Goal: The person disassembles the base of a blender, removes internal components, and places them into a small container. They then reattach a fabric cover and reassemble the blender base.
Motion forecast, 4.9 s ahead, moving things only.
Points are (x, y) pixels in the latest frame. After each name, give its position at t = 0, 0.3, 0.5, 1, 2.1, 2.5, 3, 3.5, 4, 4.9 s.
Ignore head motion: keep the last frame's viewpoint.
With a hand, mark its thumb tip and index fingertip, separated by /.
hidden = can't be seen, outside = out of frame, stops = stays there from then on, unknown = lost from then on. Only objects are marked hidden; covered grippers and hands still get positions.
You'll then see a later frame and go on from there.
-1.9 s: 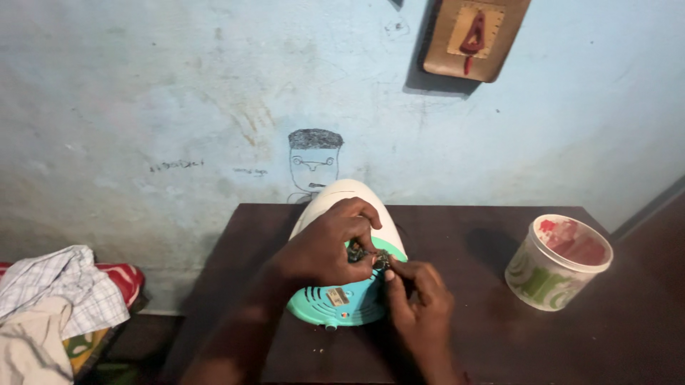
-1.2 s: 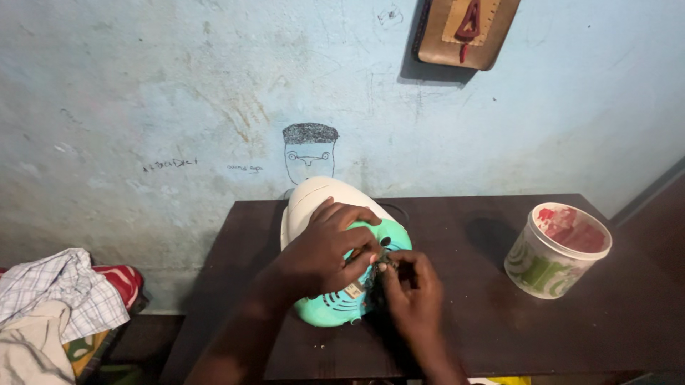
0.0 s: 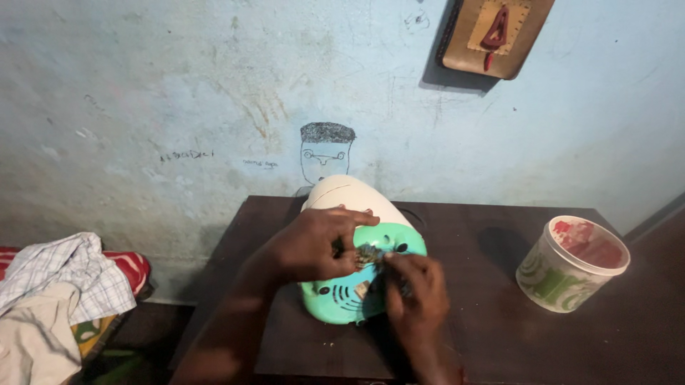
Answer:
white and green blender base: (359, 249) (358, 250) (356, 249) (355, 250) (353, 247) (350, 246) (365, 243) (356, 235) (344, 240) (354, 234)
dark patterned cloth rag: (374, 260) (356, 285) (370, 266) (374, 259) (375, 270) (389, 281) (368, 285) (349, 268) (367, 257) (365, 261)
left hand: (350, 266)/(339, 256) (343, 289)/(332, 282) (347, 280)/(334, 274) (356, 273)/(349, 264) (356, 285)/(401, 231) (381, 284)/(396, 235) (353, 285)/(396, 230) (346, 270)/(384, 227) (361, 243)/(378, 228) (350, 264)/(358, 247)
right hand: (390, 275)/(391, 255) (366, 288)/(365, 273) (386, 268)/(388, 253) (388, 258)/(392, 246) (390, 271)/(391, 256) (395, 284)/(400, 274) (379, 288)/(386, 268) (356, 287)/(361, 276) (380, 270)/(381, 260) (387, 251)/(389, 247)

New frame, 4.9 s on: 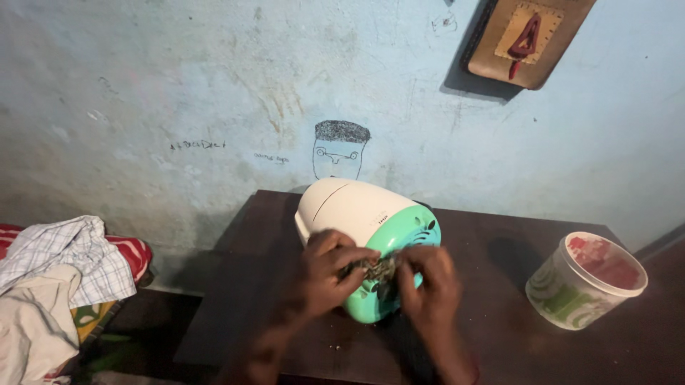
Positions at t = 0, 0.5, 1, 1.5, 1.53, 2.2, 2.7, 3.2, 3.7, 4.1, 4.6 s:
white and green blender base: (367, 242) (367, 242) (367, 242) (367, 242) (367, 242) (367, 242) (369, 247) (374, 248) (382, 252) (368, 251) (367, 251)
dark patterned cloth rag: (379, 268) (369, 283) (381, 288) (369, 291) (369, 291) (380, 300) (402, 277) (416, 274) (423, 268) (422, 278) (443, 240)
left hand: (363, 270)/(372, 254) (348, 286)/(357, 275) (360, 292)/(359, 279) (369, 284)/(361, 275) (367, 285)/(360, 276) (359, 324)/(359, 310) (380, 272)/(382, 240) (395, 263)/(360, 204) (404, 266)/(370, 208) (357, 185)/(335, 172) (312, 214)/(312, 209)
right hand: (402, 259)/(404, 255) (377, 300)/(386, 280) (397, 296)/(401, 283) (381, 322)/(388, 306) (381, 322)/(387, 307) (399, 300)/(400, 289) (403, 278)/(414, 254) (421, 273)/(429, 252) (433, 255)/(433, 243) (437, 269)/(426, 265) (442, 242)/(438, 235)

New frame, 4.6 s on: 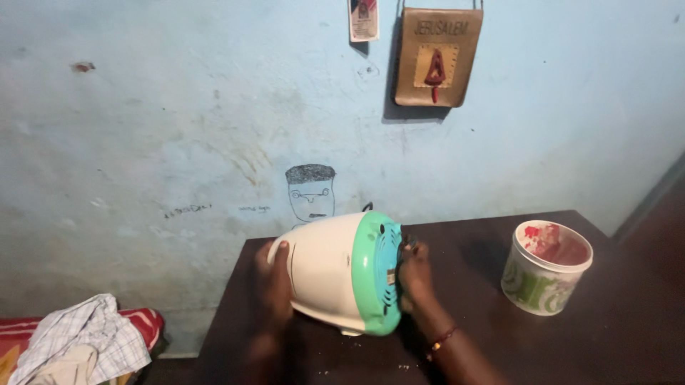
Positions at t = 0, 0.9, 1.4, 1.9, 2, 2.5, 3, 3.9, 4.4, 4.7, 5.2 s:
white and green blender base: (336, 272) (335, 256) (350, 267) (358, 274) (362, 277) (336, 256) stops
dark patterned cloth rag: (406, 248) (323, 169) (298, 186) (280, 214) (283, 218) (325, 257) (328, 256) (328, 265) (317, 262) (331, 276) (323, 265)
left hand: (281, 248)/(283, 245) (278, 294)/(286, 302) (297, 311)/(318, 318) (328, 315)/(366, 347) (335, 317)/(371, 351) (297, 286)/(294, 275) (324, 271)/(316, 254) (333, 278)/(314, 257) (329, 265)/(314, 262) (344, 280)/(328, 278) (338, 276)/(314, 259)
right hand: (404, 249)/(400, 245) (323, 175)/(323, 174) (295, 188)/(296, 191) (282, 215)/(288, 218) (284, 218)/(290, 223) (334, 259)/(321, 243) (336, 259)/(337, 254) (344, 276)/(338, 263) (337, 256)/(327, 255) (349, 260)/(335, 262) (335, 251)/(335, 247)

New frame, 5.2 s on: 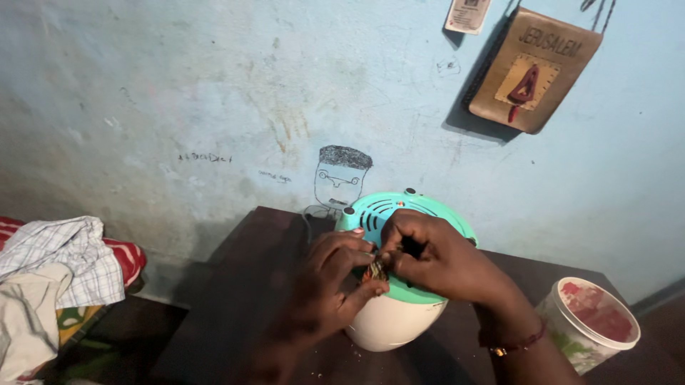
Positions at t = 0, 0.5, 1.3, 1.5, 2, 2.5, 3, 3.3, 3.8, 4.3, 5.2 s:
dark patterned cloth rag: (375, 273) (379, 277) (387, 273) (389, 278) (387, 278) (395, 256) (396, 271) (389, 268) (392, 278) (398, 268) (395, 272)
left hand: (387, 289)/(367, 262) (384, 303)/(373, 270) (385, 285)/(379, 257) (385, 293)/(387, 265) (381, 279)/(381, 258) (379, 259)/(392, 247) (385, 273)/(400, 254) (380, 264)/(395, 250) (385, 270)/(398, 250) (391, 265)/(396, 249) (388, 268)/(392, 253)
right hand: (393, 262)/(394, 257) (401, 268)/(403, 263) (406, 268)/(404, 255) (408, 296)/(408, 275) (413, 301)/(417, 283) (386, 305)/(394, 268) (388, 317)/(389, 282) (382, 313)/(384, 276) (390, 315)/(391, 282) (389, 310)/(393, 283) (397, 310)/(398, 285)

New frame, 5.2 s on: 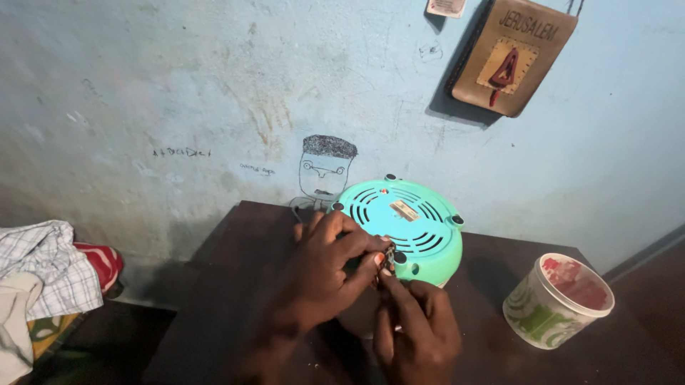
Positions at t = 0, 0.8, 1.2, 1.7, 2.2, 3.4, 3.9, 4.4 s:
dark patterned cloth rag: (385, 263) (389, 271) (388, 271) (371, 261) (376, 257) (387, 281) (415, 292) (417, 283)
left hand: (378, 260)/(381, 245) (377, 268)/(391, 247) (375, 267)/(391, 253) (354, 260)/(379, 241) (381, 277)/(387, 244) (380, 297)/(369, 278) (396, 324)/(397, 316) (403, 314)/(407, 302)
right hand: (389, 302)/(388, 277) (393, 304)/(393, 280) (389, 311)/(388, 285) (382, 300)/(382, 272) (382, 304)/(384, 270) (413, 298)/(410, 277) (426, 302)/(420, 276) (420, 299)/(429, 270)

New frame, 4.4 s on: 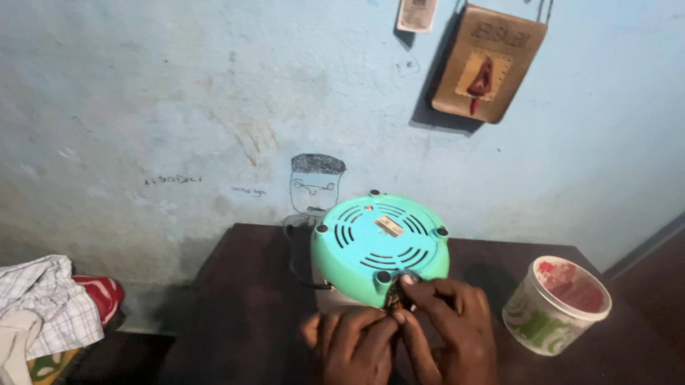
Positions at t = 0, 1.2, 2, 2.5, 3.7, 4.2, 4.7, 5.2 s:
dark patterned cloth rag: (400, 296) (572, 288) (565, 281) (561, 276) (572, 271) (568, 276) (564, 277) (560, 274)
left hand: (389, 328)/(392, 316) (562, 296)/(556, 284) (557, 304)/(544, 272) (556, 304)/(543, 272) (546, 312)/(556, 291) (548, 310)/(545, 286) stops
right hand: (404, 313)/(409, 282) (572, 301)/(569, 291) (536, 307)/(528, 301) (560, 296)/(545, 271) (560, 283)/(545, 270) (568, 272)/(560, 266) (562, 266)/(557, 261) (571, 255)/(554, 255)

